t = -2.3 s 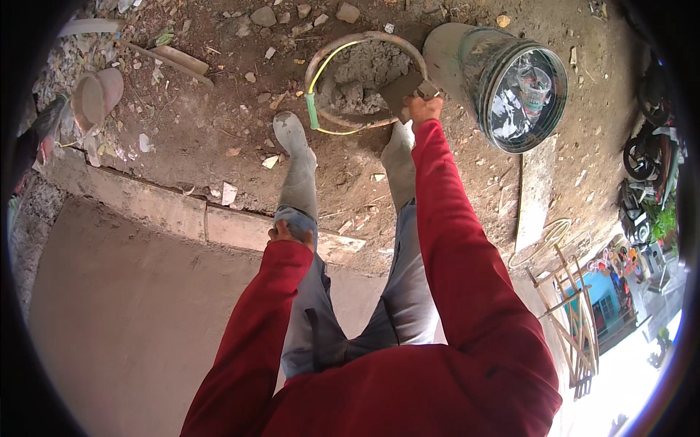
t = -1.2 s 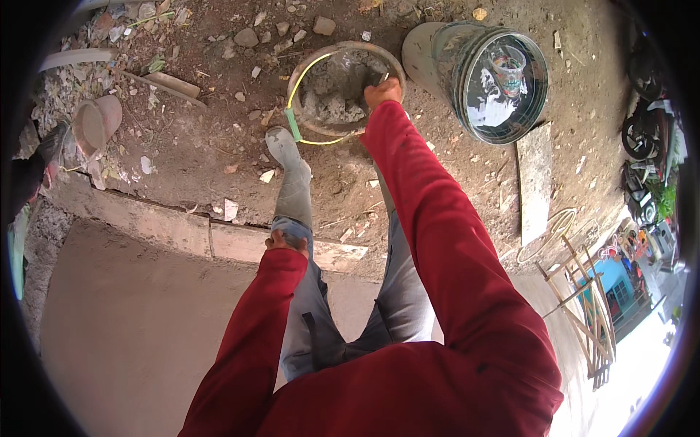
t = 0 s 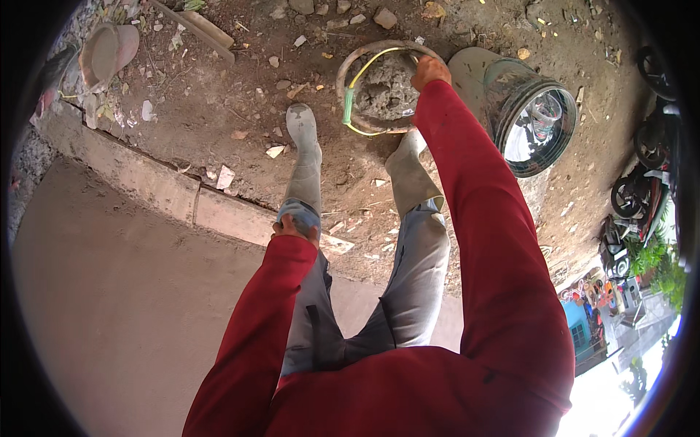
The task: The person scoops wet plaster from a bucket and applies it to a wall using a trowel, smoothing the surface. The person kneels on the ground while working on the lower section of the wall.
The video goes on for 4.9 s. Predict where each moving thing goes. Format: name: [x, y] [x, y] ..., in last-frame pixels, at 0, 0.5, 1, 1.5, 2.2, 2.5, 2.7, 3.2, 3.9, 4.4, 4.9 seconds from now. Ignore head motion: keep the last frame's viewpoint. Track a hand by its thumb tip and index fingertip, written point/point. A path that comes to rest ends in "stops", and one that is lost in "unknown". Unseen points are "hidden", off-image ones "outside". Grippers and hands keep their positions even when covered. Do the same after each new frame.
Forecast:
rectangular plastering trowel: [417, 61] [380, 85] [410, 89] [396, 65] [393, 75] [392, 80] [380, 95] [377, 77] [374, 83] [371, 95] [369, 99]
right hand: [423, 80]/[425, 70] [395, 102]/[390, 99] [423, 107]/[425, 102] [404, 82]/[410, 74] [369, 74]/[370, 75] [413, 97]/[412, 95] [394, 115]/[394, 113] [391, 83]/[390, 82] [391, 91]/[390, 90] [388, 105]/[386, 103] [381, 120]/[381, 118]

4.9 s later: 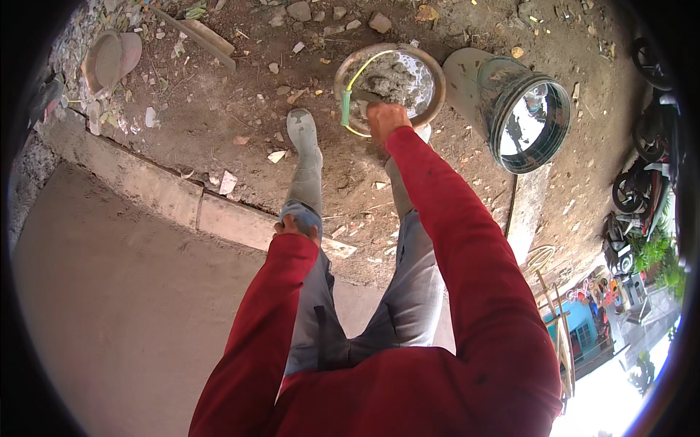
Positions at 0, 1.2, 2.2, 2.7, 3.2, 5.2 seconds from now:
rectangular plastering trowel: [365, 101] [377, 82] [355, 103] [373, 111] [390, 103] [369, 71]
right hand: [378, 120]/[377, 119] [390, 96]/[389, 89] [364, 116]/[366, 110] [386, 124]/[383, 119] [405, 122]/[403, 111] [382, 73]/[378, 68]

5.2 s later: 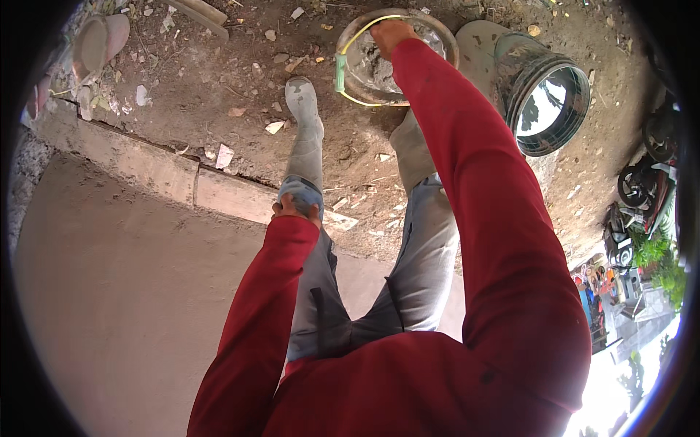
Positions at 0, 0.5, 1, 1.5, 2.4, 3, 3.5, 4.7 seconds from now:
rectangular plastering trowel: [374, 38] [388, 76] [426, 41] [389, 58] [395, 48] [440, 90] [410, 73] [395, 75]
right hand: [388, 40]/[383, 36] [405, 87]/[395, 78] [435, 53]/[439, 47] [394, 77]/[393, 71] [399, 56]/[402, 46] [449, 101]/[455, 97] [404, 73]/[412, 73] [389, 73]/[399, 76]

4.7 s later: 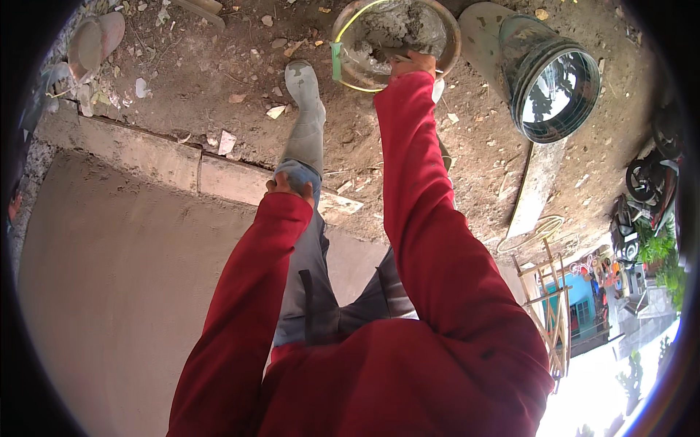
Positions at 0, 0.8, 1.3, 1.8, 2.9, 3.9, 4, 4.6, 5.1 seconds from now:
rectangular plastering trowel: [397, 56] [423, 70] [409, 46] [424, 65] [416, 63] [389, 57] [390, 56] [425, 71] [420, 59]
right hand: [390, 54]/[401, 57] [427, 78]/[435, 77] [401, 53]/[413, 53] [425, 66]/[431, 70] [415, 65]/[422, 64] [380, 74]/[393, 72] [386, 74]/[395, 73] [432, 78]/[439, 83] [423, 78]/[430, 71]

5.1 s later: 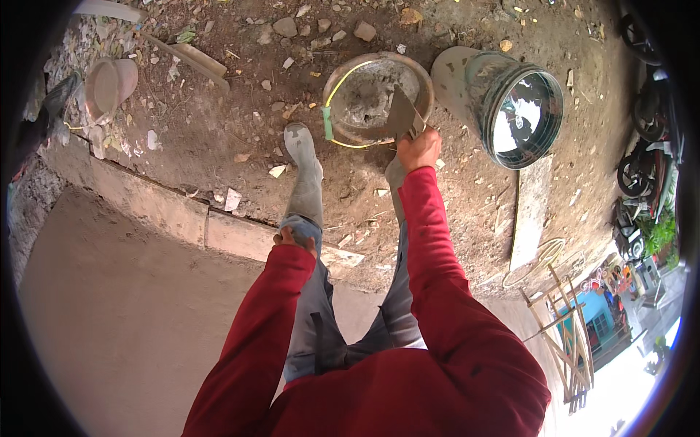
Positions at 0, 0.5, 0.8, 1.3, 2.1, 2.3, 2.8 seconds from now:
rectangular plastering trowel: [405, 114] [378, 99] [408, 74] [428, 108] [327, 33] stops
left hand: [310, 240]/[288, 228] [313, 239]/[292, 227] [312, 238]/[291, 227] [317, 237]/[295, 225] [318, 238]/[291, 227] [321, 237]/[294, 231] [330, 254]/[298, 242]
right hand: [406, 130]/[412, 123] [392, 130]/[390, 124] [415, 88]/[414, 78] [434, 121]/[441, 102] [342, 92]/[339, 107] [404, 100]/[402, 120] [396, 99]/[402, 112]

